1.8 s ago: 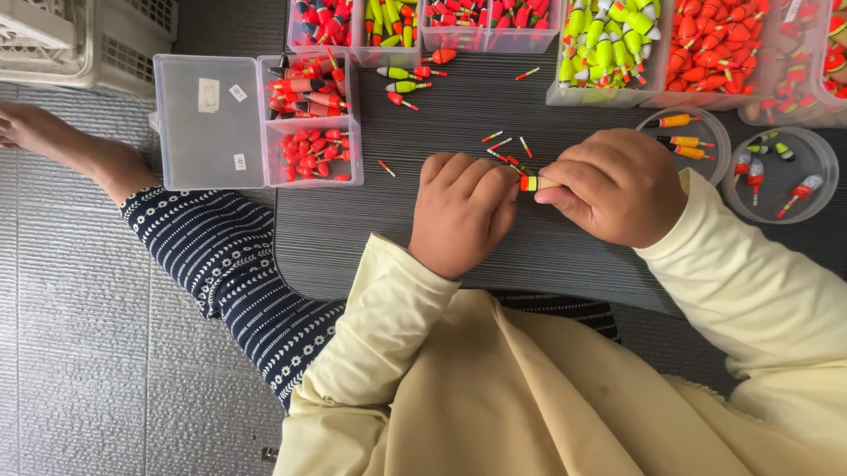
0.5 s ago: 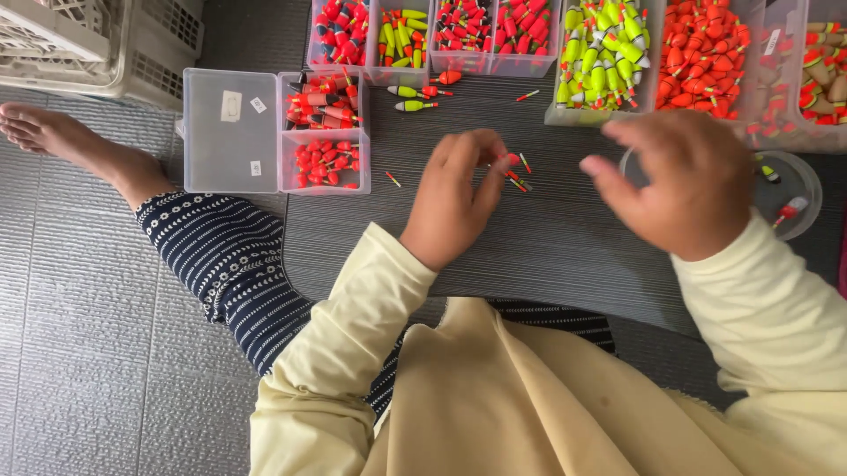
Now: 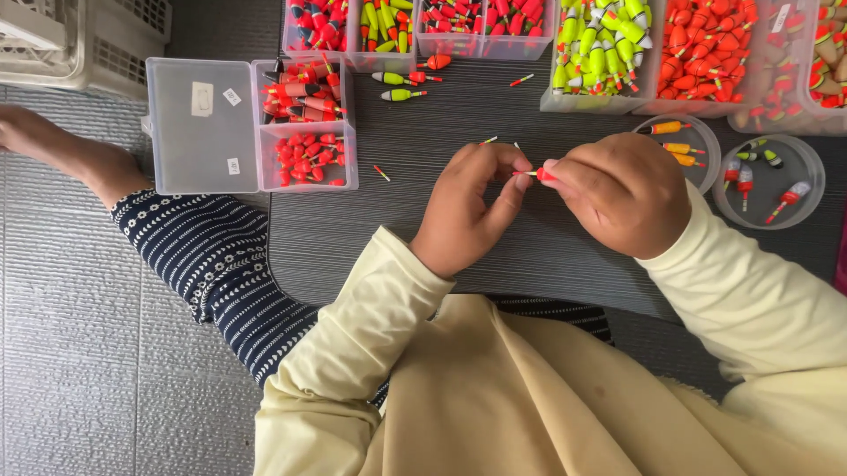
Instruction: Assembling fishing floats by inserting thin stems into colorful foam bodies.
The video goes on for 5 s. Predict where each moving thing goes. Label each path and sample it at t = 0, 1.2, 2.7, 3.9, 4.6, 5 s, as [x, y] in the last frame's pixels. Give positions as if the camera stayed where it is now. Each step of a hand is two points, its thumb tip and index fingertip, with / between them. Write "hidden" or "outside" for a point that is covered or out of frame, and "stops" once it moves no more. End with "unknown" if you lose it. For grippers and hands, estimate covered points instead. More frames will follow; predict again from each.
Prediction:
small red float: [544, 175] [543, 182] [477, 173] hidden hidden hidden
yellow float with gray tip: [398, 95] [398, 95] [398, 95] hidden [543, 182] [548, 181]
left hand: [526, 177]/[524, 166] [531, 183]/[530, 172] [463, 182]/[463, 160] [527, 171]/[531, 157] [541, 189]/[542, 166] [527, 187]/[543, 164]
right hand: [550, 170]/[549, 161] [539, 194]/[542, 162] [539, 194]/[542, 162] [546, 175]/[544, 158] [556, 185]/[557, 175] [557, 181]/[560, 173]

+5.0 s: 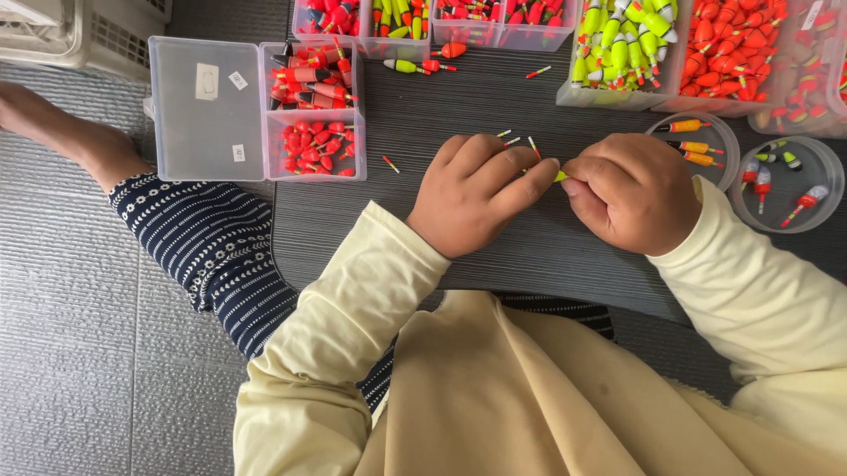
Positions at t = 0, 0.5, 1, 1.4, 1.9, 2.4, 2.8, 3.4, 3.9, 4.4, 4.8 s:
yellow float with gray tip: [402, 65] [402, 65] [402, 65] [402, 65] [402, 65] [411, 84] [501, 118] [544, 163] stops
left hand: [537, 182]/[555, 159] [539, 186]/[557, 167] [552, 191]/[547, 152] [546, 185]/[540, 149] [442, 120]/[434, 66] [429, 108]/[417, 66] [488, 127]/[493, 96] [543, 166]/[539, 134] [540, 165]/[535, 146] stops
right hand: [567, 176]/[571, 167] [566, 177]/[570, 171] [568, 178]/[568, 174] [567, 176]/[570, 171] [660, 75]/[699, 23] [629, 100]/[656, 49] [578, 142]/[578, 108] [570, 162]/[569, 161] stops

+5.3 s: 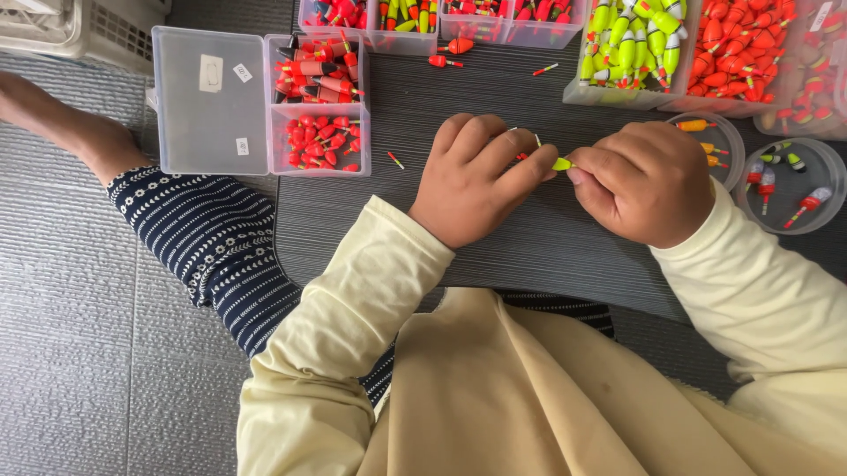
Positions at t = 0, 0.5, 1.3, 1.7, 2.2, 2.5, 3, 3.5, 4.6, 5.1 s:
small red float: [438, 61] [438, 61] [438, 61] [436, 58] [491, 89] [515, 118] [556, 168] [562, 171] [553, 174] hidden
left hand: [551, 161]/[549, 145] [549, 159]/[546, 144] [449, 103]/[444, 58] [432, 96]/[425, 70] [475, 105]/[476, 83] [541, 167]/[556, 150] [554, 166]/[551, 149] [543, 171]/[559, 154] [536, 178]/[547, 155] [413, 120]/[400, 80]
right hand: [578, 160]/[578, 156] [578, 161]/[577, 157] [630, 102]/[645, 60] [617, 112]/[623, 75] [607, 123]/[608, 92] [567, 162]/[566, 153] [574, 162]/[574, 160] [576, 165]/[575, 159] [564, 167]/[568, 161] [561, 166]/[561, 149]

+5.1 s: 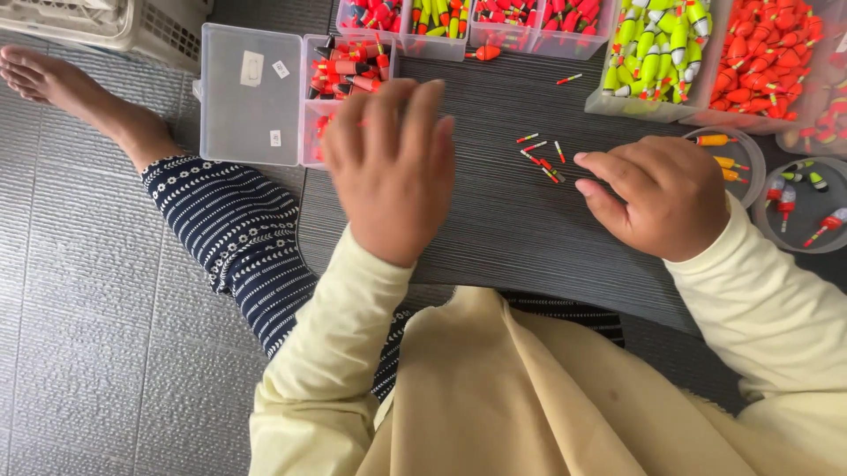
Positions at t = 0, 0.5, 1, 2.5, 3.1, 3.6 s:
round orange float: [487, 53] [489, 48] [532, 88] [597, 167] [595, 168] [608, 161]
left hand: [444, 119]/[434, 80] [466, 98]/[467, 45] [518, 95]/[505, 94] [563, 175]/[577, 147] [561, 175]/[575, 150] [565, 173]/[586, 140]
right hand: [586, 173]/[587, 155] [593, 174]/[593, 161] [594, 172]/[595, 162] [588, 169]/[606, 156] [593, 169]/[610, 157] [598, 165]/[610, 145]

